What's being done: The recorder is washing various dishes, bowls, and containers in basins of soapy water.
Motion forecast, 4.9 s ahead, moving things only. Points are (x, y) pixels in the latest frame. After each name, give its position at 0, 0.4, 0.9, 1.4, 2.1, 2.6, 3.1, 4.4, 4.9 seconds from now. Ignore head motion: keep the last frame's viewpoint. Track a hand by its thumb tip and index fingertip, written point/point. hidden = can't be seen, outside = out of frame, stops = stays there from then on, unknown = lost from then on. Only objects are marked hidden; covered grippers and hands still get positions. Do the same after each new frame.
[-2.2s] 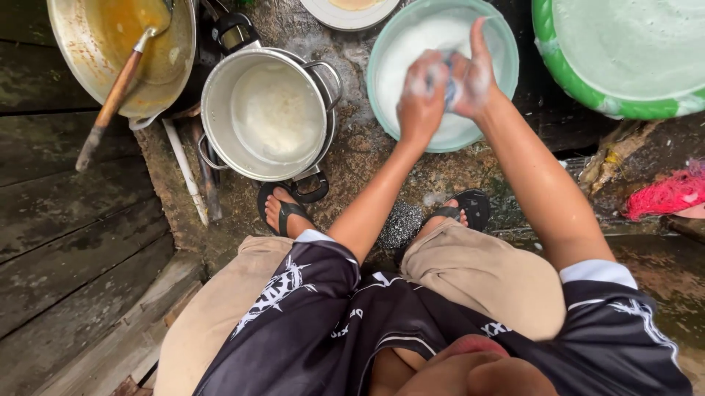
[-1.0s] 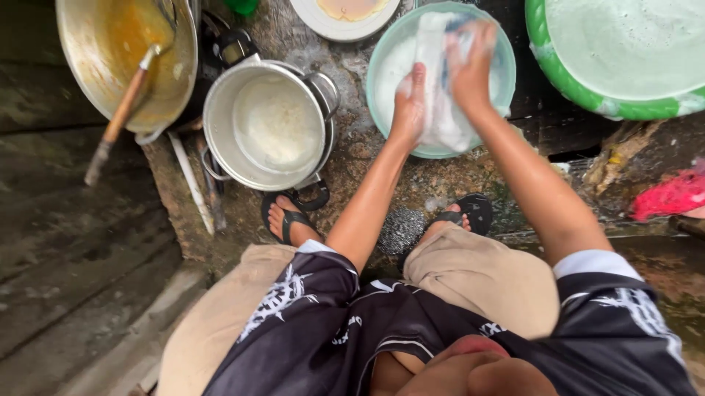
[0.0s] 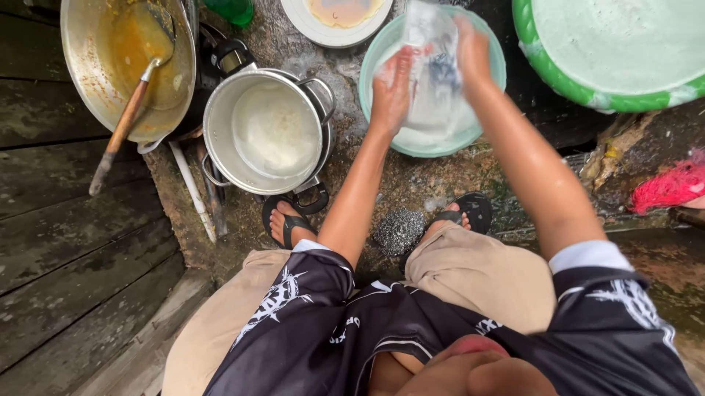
clear plastic container: (433, 68) (390, 47) (438, 61) (424, 75) (593, 51) (609, 20) hidden hidden hidden
blue dish cloth: (443, 72) (425, 112) (424, 71) (462, 122) stops
white deep plate: (336, 12) (336, 12) (336, 12) (336, 12) (336, 12) outside outside (633, 150) (621, 218)
left hand: (406, 52)/(420, 53) (350, 52)/(364, 44) (394, 62)/(418, 65) (394, 43)/(403, 55) (320, 1)/outside (318, 12)/outside (334, 17)/outside (503, 108)/(511, 81) (543, 122)/(547, 103)
right hand: (453, 20)/(440, 33) (450, 76)/(428, 95) (486, 40)/(434, 33) (457, 83)/(441, 95) (637, 48)/(648, 43) (616, 36)/(612, 29) (603, 66)/(611, 51) (560, 175)/(581, 154) (579, 239)/(599, 248)

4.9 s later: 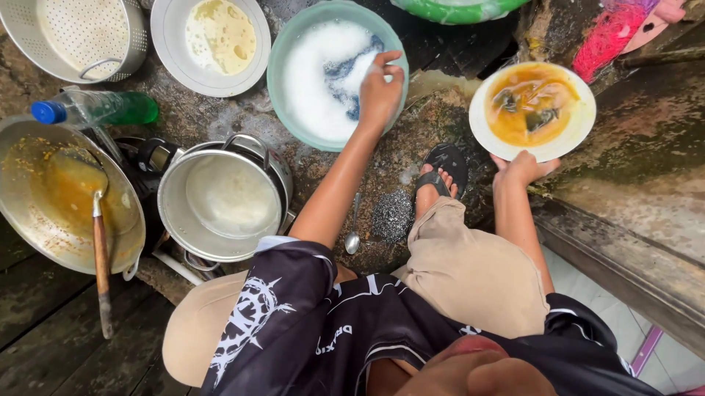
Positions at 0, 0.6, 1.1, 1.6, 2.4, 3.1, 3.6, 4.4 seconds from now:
blue dish cloth: (346, 84) (346, 84) (346, 84) (335, 95) (297, 121) (262, 74) (331, 116) (283, 109)
white deep plate: (532, 111) (549, 61) (162, 99) (229, 114) (203, 112) (189, 124) (181, 109) (192, 110)
left hand: (401, 72)/(396, 53) (358, 60)/(352, 44) (245, 96)/(212, 40) (267, 97)/(266, 89) (244, 96)/(267, 101) (229, 100)/(254, 90) (238, 92)/(244, 81) (233, 95)/(255, 84)
right hand: (523, 147)/(549, 143) (546, 124)/(588, 112) (331, 102)/(339, 59) (334, 104)/(321, 105) (266, 134)/(248, 106) (282, 104)/(255, 79) (328, 113)/(310, 109) (280, 128)/(273, 103)

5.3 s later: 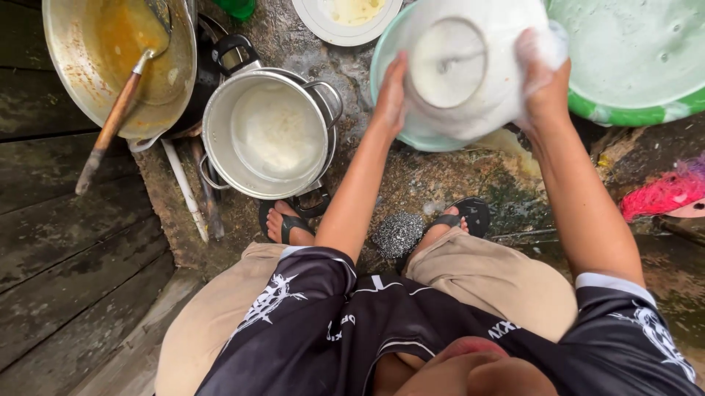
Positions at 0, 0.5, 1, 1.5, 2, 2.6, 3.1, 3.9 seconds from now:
blue dish cloth: (548, 46) (428, 71) (450, 42) (461, 57) (446, 87) (470, 54) (455, 46) (461, 68)
white deep plate: (468, 63) (419, 44) (430, 71) (414, 48) (424, 63) (403, 40) (417, 57) (631, 21)
left hand: (400, 52)/(400, 51) (387, 56)/(399, 66) (411, 74)/(416, 64) (359, 49)/(366, 44) (391, 65)/(393, 57) (333, 51)/(339, 39) (384, 54)/(398, 75) (343, 17)/(324, 10)
right hand: (509, 40)/(512, 34) (412, 109)/(414, 70) (456, 15)/(451, 31) (454, 54)/(469, 41) outside/(458, 3) (459, 61)/(465, 30) (452, 49)/(454, 19) outside

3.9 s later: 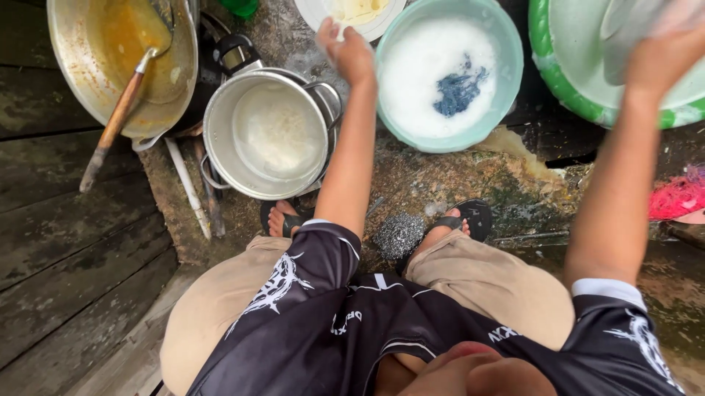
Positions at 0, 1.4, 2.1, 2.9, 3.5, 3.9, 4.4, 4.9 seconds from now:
blue dish cloth: (459, 90) (459, 90) (459, 90) (459, 90) (460, 106) (450, 48) (462, 52) (456, 81)
white deep plate: (355, 11) outside outside outside (653, 61) (492, 62) (478, 60) (472, 53)
left hand: (349, 28)/(330, 21) (355, 9)/(343, 1) (516, 118)/(506, 101) (547, 118)/(546, 61) (423, 79)/(424, 23) (408, 65)/(413, 68) (409, 69)/(410, 72) (406, 68)/(407, 67)
right hand: (678, 9)/(682, 1) (586, 69)/(591, 59) (567, 137)/(583, 124) (590, 140)/(596, 114) (464, 112)/(450, 94) (418, 74)/(431, 56) (422, 70)/(429, 57) (444, 102)/(445, 90)

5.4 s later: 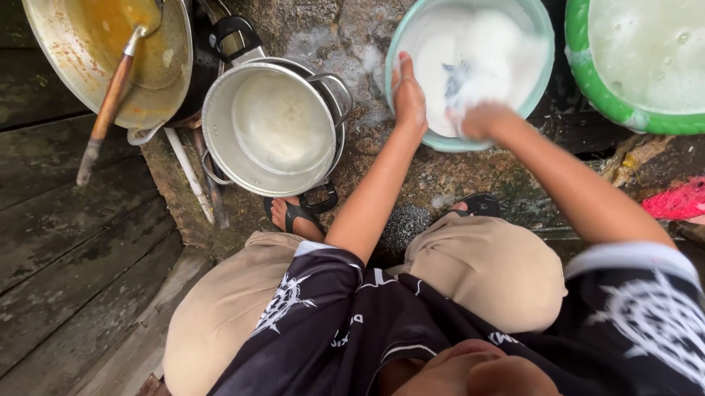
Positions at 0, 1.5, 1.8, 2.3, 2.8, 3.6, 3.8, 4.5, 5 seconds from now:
blue dish cloth: (458, 86) hidden hidden (448, 109) (483, 40) (519, 8) (459, 91) outside outside
white deep plate: (449, 68) (489, 60) (450, 54) (429, 48) (440, 54) (462, 59) (416, 26) (624, 20) hidden
small teal basin: (470, 68) (470, 68) (470, 68) (470, 68) (470, 68) (470, 68) (470, 68) (470, 68) (430, 43)
left hand: (403, 56)/(406, 59) (426, 53)/(429, 41) (389, 44)/(394, 43) (406, 52)/(412, 64) (388, 53)/(408, 68) (399, 59)/(418, 64) (361, 52)/(373, 37) (423, 104)/(394, 82) (386, 109)/(353, 81)
right hand: (450, 111)/(449, 103) (492, 60)/(498, 53) (542, 42)/(511, 43) (449, 115)/(435, 94) (486, 39)/(502, 17) outside (492, 39)/(471, 39) (693, 11)/outside (564, 55)/(602, 35)

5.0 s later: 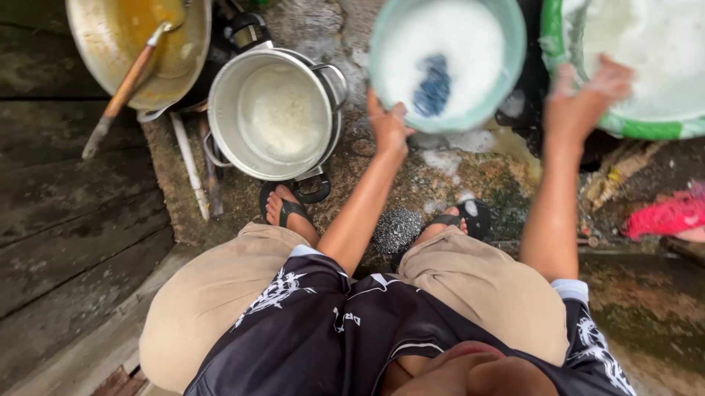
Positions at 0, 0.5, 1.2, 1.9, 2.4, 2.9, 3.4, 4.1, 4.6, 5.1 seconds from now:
small teal basin: (446, 55) (406, 12) outside stops
large green basin: (637, 53) (672, 82) (628, 82) (628, 92) stops
left hand: (403, 107)/(373, 80) (397, 72)/(353, 57) (453, 41)/(391, 61) (567, 23)/(561, 2) (598, 34)/(622, 9) (582, 53)/(606, 29) (580, 49)/(586, 34) (574, 62)/(577, 37) (631, 19)/outside unknown
right hand: (569, 73)/(603, 58) (575, 110)/(581, 90) (523, 123)/(526, 107) (540, 69)/(549, 47) (601, 122)/(598, 109) (575, 113)/(567, 100) (584, 101)/(577, 98) (568, 109)/(570, 104) (702, 86)/(694, 86) unknown

